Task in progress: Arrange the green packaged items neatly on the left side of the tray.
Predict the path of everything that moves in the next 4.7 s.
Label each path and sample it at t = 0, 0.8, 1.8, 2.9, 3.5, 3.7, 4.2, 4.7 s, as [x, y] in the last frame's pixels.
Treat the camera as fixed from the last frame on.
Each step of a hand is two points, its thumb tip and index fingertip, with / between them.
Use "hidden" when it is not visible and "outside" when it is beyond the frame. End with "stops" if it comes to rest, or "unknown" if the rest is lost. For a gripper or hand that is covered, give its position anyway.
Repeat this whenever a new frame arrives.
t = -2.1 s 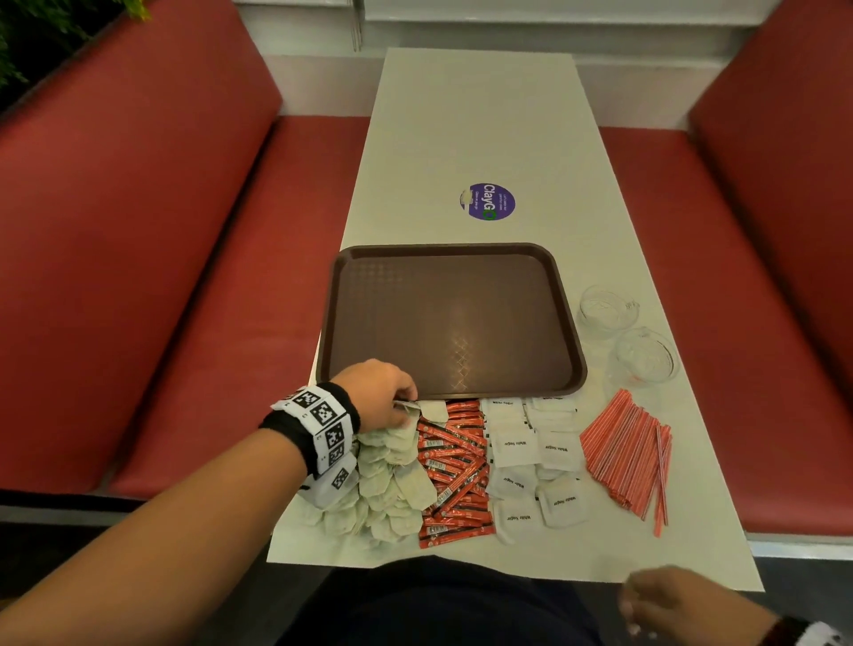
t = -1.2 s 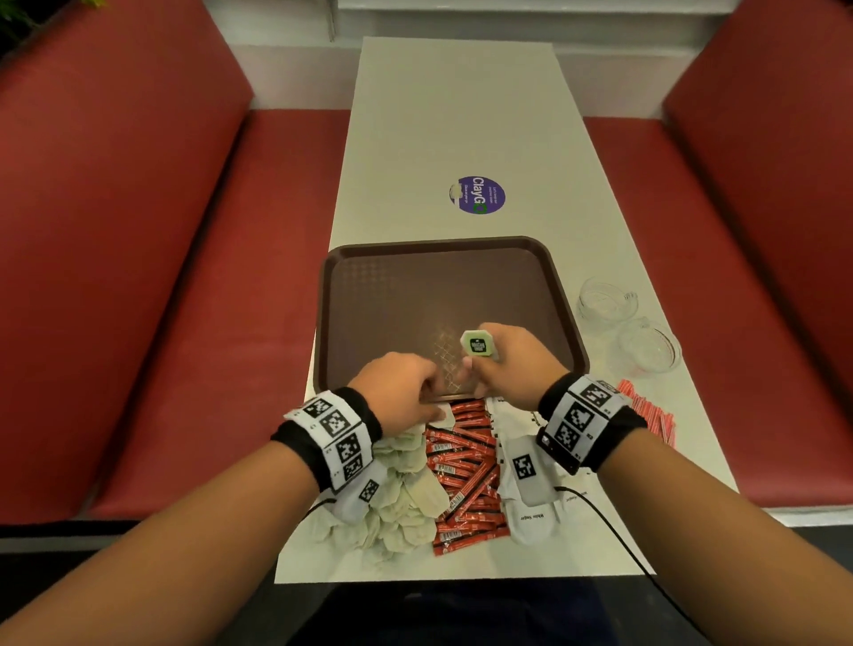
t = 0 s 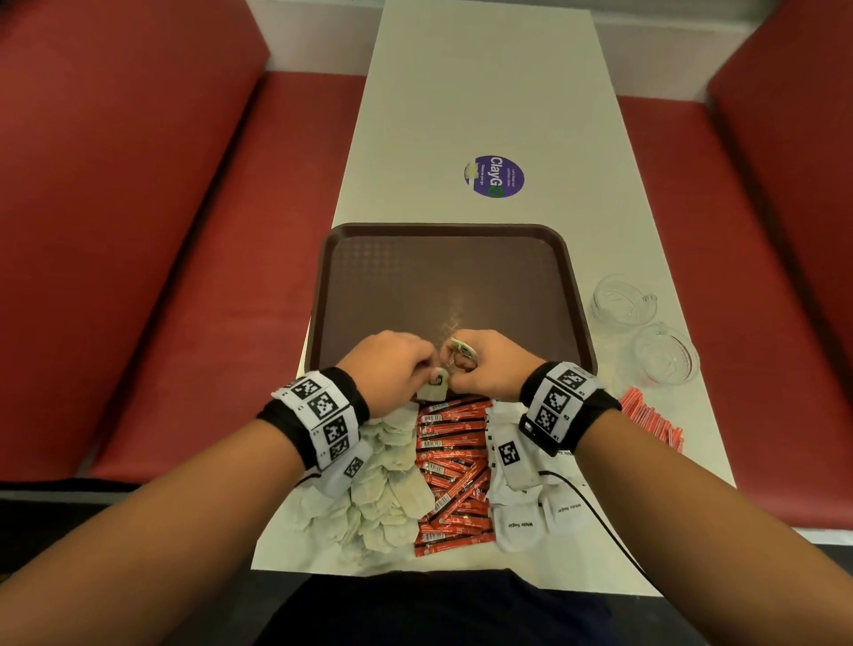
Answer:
green-tagged tea bag: [462, 352] [470, 353] [440, 312] [345, 255] [348, 266] [346, 265] [336, 258] [336, 258]
green-tagged tea bag: [435, 385] [343, 249] hidden [350, 237] stops
green-tagged tea bag: hidden [401, 413] [401, 413] [401, 413] [398, 414] [399, 410] [418, 377] [408, 357]
green-tagged tea bag: hidden [369, 413] [369, 413] [369, 413] [369, 413] [369, 413] [370, 414] [378, 359]
left hand: [438, 370]/[432, 373] [343, 257]/[332, 246] [396, 239]/[393, 237] [341, 248]/[338, 239] [366, 252]/[344, 250] [379, 256]/[372, 256] [369, 432]/[372, 407] [375, 345]/[377, 348]
right hand: [449, 384]/[446, 370] [454, 354]/[465, 379] [437, 319]/[438, 320] [410, 427]/[402, 406] [406, 422]/[402, 420] [405, 404]/[406, 411] [418, 384]/[434, 383] [384, 370]/[389, 368]

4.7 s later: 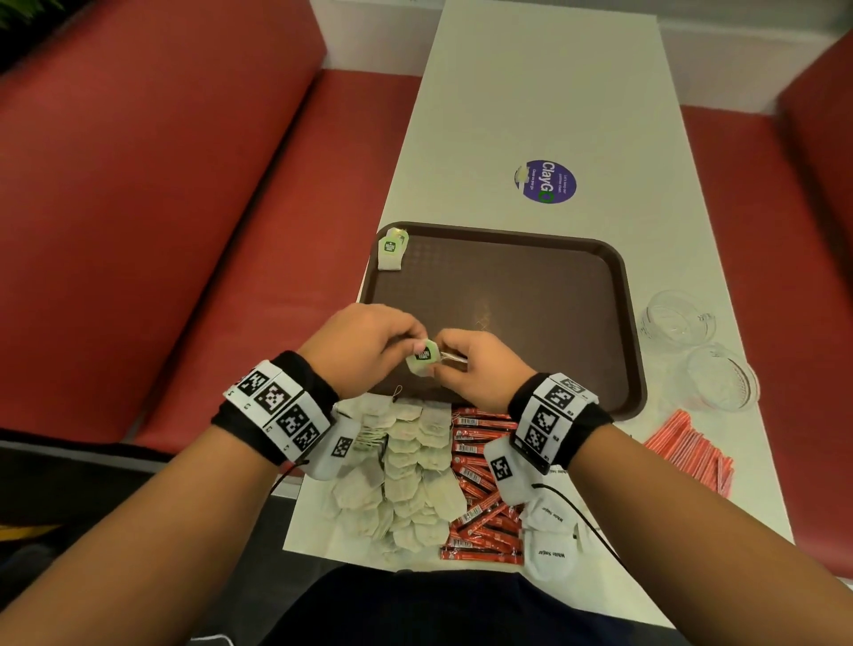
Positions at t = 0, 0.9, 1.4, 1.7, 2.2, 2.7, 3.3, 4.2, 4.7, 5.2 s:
green-tagged tea bag: [453, 357] [463, 317] [464, 312] [468, 310] [456, 299] [440, 292] [383, 274] [387, 266] stops
green-tagged tea bag: [424, 357] [390, 255] [392, 254] stops
green-tagged tea bag: hidden hidden hidden hidden hidden hidden [435, 415] [434, 409] [428, 385] [427, 340]
green-tagged tea bag: hidden hidden hidden hidden hidden hidden hidden [440, 406] [447, 373] [474, 335]
left hand: [422, 343]/[424, 345] [383, 260]/[375, 247] [415, 246]/[389, 241] [404, 241]/[387, 240] [405, 269]/[381, 258] [440, 283]/[441, 282] [383, 262]/[382, 258] [405, 259]/[383, 250] [435, 314]/[418, 314] [418, 334]/[411, 334]
right hand: [427, 368]/[433, 366] [452, 320]/[460, 326] [454, 317]/[461, 321] [456, 317]/[462, 320] [447, 296]/[450, 296] [430, 297]/[441, 289] [447, 426]/[432, 400] [440, 411]/[434, 409] [437, 380]/[444, 383] [463, 338]/[464, 334]

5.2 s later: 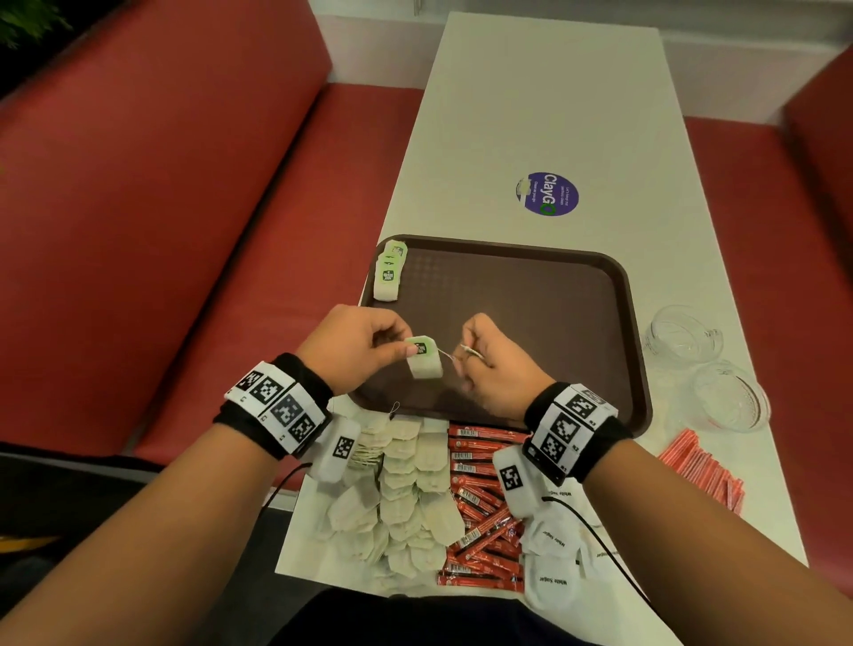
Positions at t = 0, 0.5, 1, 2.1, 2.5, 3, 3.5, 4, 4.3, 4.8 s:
green-tagged tea bag: [424, 357] [421, 326] [384, 289] [380, 296] [378, 299] hidden hidden hidden hidden hidden
green-tagged tea bag: [472, 352] [454, 330] [459, 329] [442, 317] [398, 288] [381, 300] [386, 311] [377, 303] stops
green-tagged tea bag: hidden hidden hidden hidden [430, 452] [430, 452] [427, 436] [442, 398] [451, 382] [448, 378]
green-tagged tea bag: hidden hidden hidden hidden hidden hidden hidden [403, 429] [408, 434] [415, 386]
left hand: [415, 351]/[407, 351] [411, 314]/[412, 314] [377, 279]/[376, 278] [442, 310]/[441, 309] [396, 277]/[396, 276] [381, 287]/[379, 279] [397, 294]/[377, 288] [412, 387]/[406, 381] [409, 444]/[409, 427] [419, 366]/[421, 370]
right hand: [461, 355]/[462, 351] [429, 338]/[428, 334] [451, 332]/[460, 337] [433, 324]/[445, 315] [423, 378]/[430, 343] [435, 478]/[426, 443] [432, 424]/[430, 431] [436, 386]/[448, 394] [444, 384]/[455, 391] [423, 391]/[432, 396]

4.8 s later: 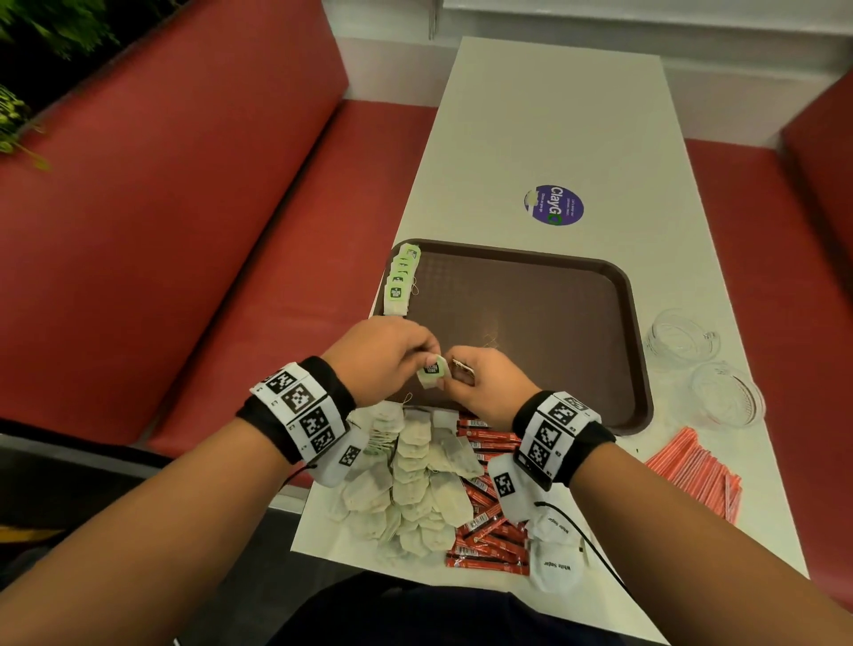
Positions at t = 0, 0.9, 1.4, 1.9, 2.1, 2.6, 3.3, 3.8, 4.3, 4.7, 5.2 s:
green-tagged tea bag: [461, 368] [462, 343] [461, 341] [458, 336] [455, 331] [426, 299] [395, 310] [396, 320] [393, 309] stops
green-tagged tea bag: [432, 372] [394, 306] [397, 314] [398, 310] [398, 310] [398, 310] hidden hidden hidden hidden hidden
green-tagged tea bag: [457, 456] [457, 456] [457, 456] [457, 456] [457, 456] [457, 456] [458, 448] [465, 407] [476, 380] [458, 379] [447, 365]
green-tagged tea bag: hidden hidden hidden hidden hidden hidden [388, 409] [388, 409] [388, 410] [394, 400] [419, 367]
left hand: [435, 354]/[436, 359] [388, 294]/[388, 289] [412, 295]/[392, 282] [448, 274]/[436, 280] [458, 322]/[457, 318] [418, 290]/[419, 289] [397, 290]/[387, 282] [422, 298]/[401, 283] [381, 417]/[398, 398] [391, 389]/[396, 390] [412, 359]/[419, 359]
right hand: [437, 380]/[446, 384] [455, 347]/[465, 351] [454, 348]/[457, 349] [447, 333]/[457, 332] [444, 332]/[457, 327] [440, 369]/[453, 337] [466, 460]/[460, 449] [463, 414]/[475, 415] [469, 388]/[481, 384] [435, 396]/[434, 385] [421, 377]/[434, 382]

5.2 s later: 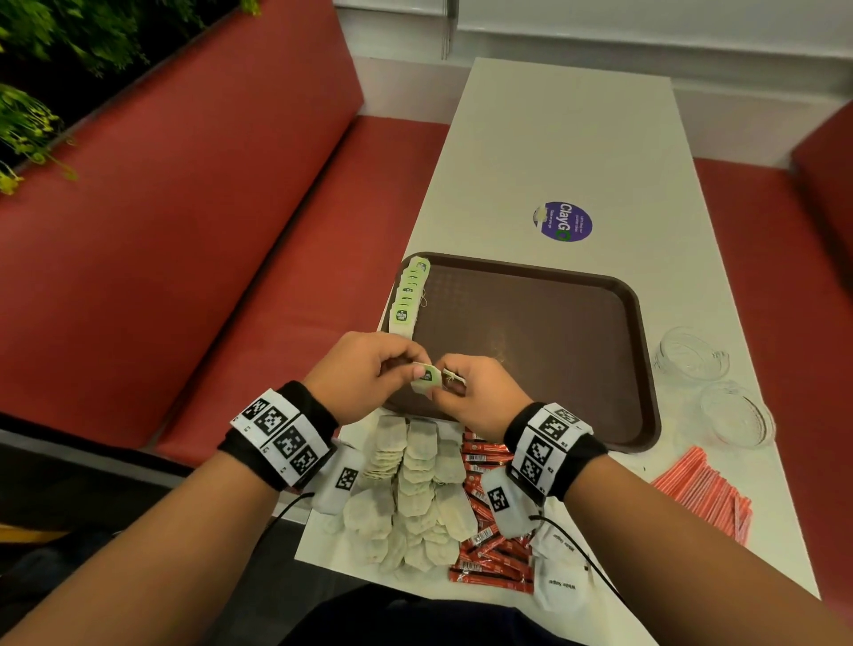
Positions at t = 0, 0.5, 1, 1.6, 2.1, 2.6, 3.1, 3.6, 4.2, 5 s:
green-tagged tea bag: [454, 378] [466, 372] [461, 367] [464, 344] [430, 325] [399, 338] [401, 351] [401, 348] [400, 344] hidden
green-tagged tea bag: [426, 380] [400, 337] [402, 341] [402, 338] [402, 335] hidden hidden hidden hidden hidden
green-tagged tea bag: hidden hidden hidden hidden hidden [448, 467] [451, 453] [472, 417] [475, 410] [473, 382]
green-tagged tea bag: hidden hidden hidden hidden hidden hidden hidden [425, 437] [440, 430] [404, 347]
left hand: [419, 371]/[427, 371] [400, 322]/[402, 322] [420, 327]/[397, 318] [457, 347]/[452, 335] [417, 312]/[422, 307] [395, 322]/[399, 320] [418, 333]/[396, 319] [442, 371]/[433, 365] [434, 419]/[432, 421] [397, 333]/[402, 337]
right hand: [428, 389]/[440, 394] [460, 380]/[465, 374] [449, 369]/[451, 371] [451, 349]/[454, 353] [435, 389]/[442, 361] [452, 491]/[441, 457] [457, 456]/[457, 452] [469, 424]/[484, 430] [456, 427]/[453, 407] [460, 388]/[463, 373]

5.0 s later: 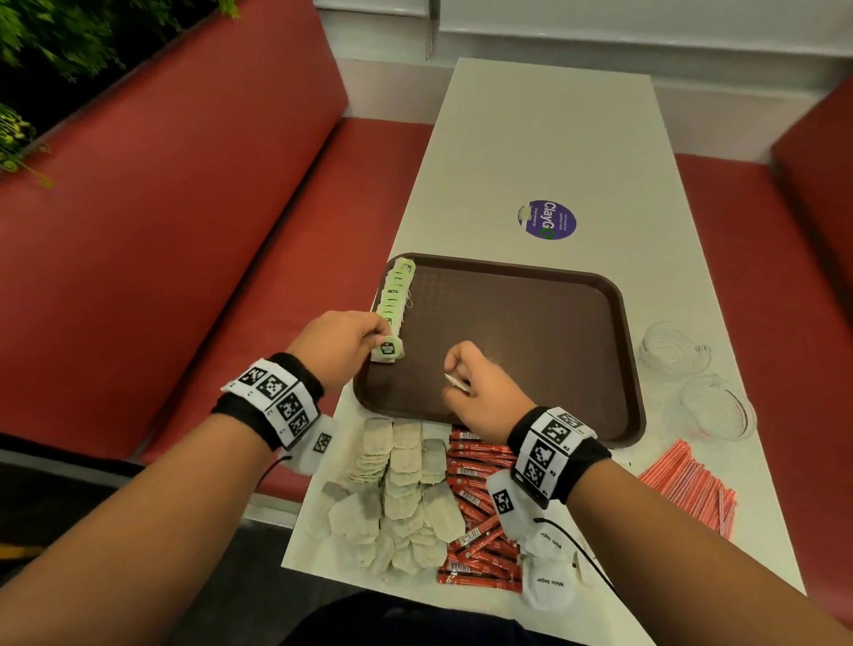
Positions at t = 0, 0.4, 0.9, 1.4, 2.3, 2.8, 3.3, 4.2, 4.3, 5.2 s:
green-tagged tea bag: [457, 382] [460, 385] [451, 376] [444, 374] [369, 362] [376, 360] [378, 344] [378, 344] [378, 344] hidden
green-tagged tea bag: hidden hidden hidden [433, 459] [433, 459] [433, 459] [434, 431] [448, 392] [449, 389] [459, 380]
green-tagged tea bag: hidden hidden hidden hidden [406, 434] [406, 434] [406, 434] [424, 400] [427, 391] [381, 360]
left hand: [381, 335]/[386, 339] [378, 332]/[383, 333] [399, 357]/[380, 344] [411, 333]/[384, 334] [375, 349]/[374, 350] [384, 378]/[387, 355] [398, 358]/[397, 346] [424, 394]/[426, 394] [425, 383]/[428, 383] [381, 344]/[386, 332]
right hand: [445, 388]/[447, 374] [457, 393]/[464, 393] [452, 388]/[451, 386] [435, 375]/[446, 381] [432, 476]/[427, 449] [435, 456]/[430, 456] [439, 415]/[425, 411] [430, 416]/[431, 392] [425, 405]/[431, 400] [454, 385]/[458, 388]

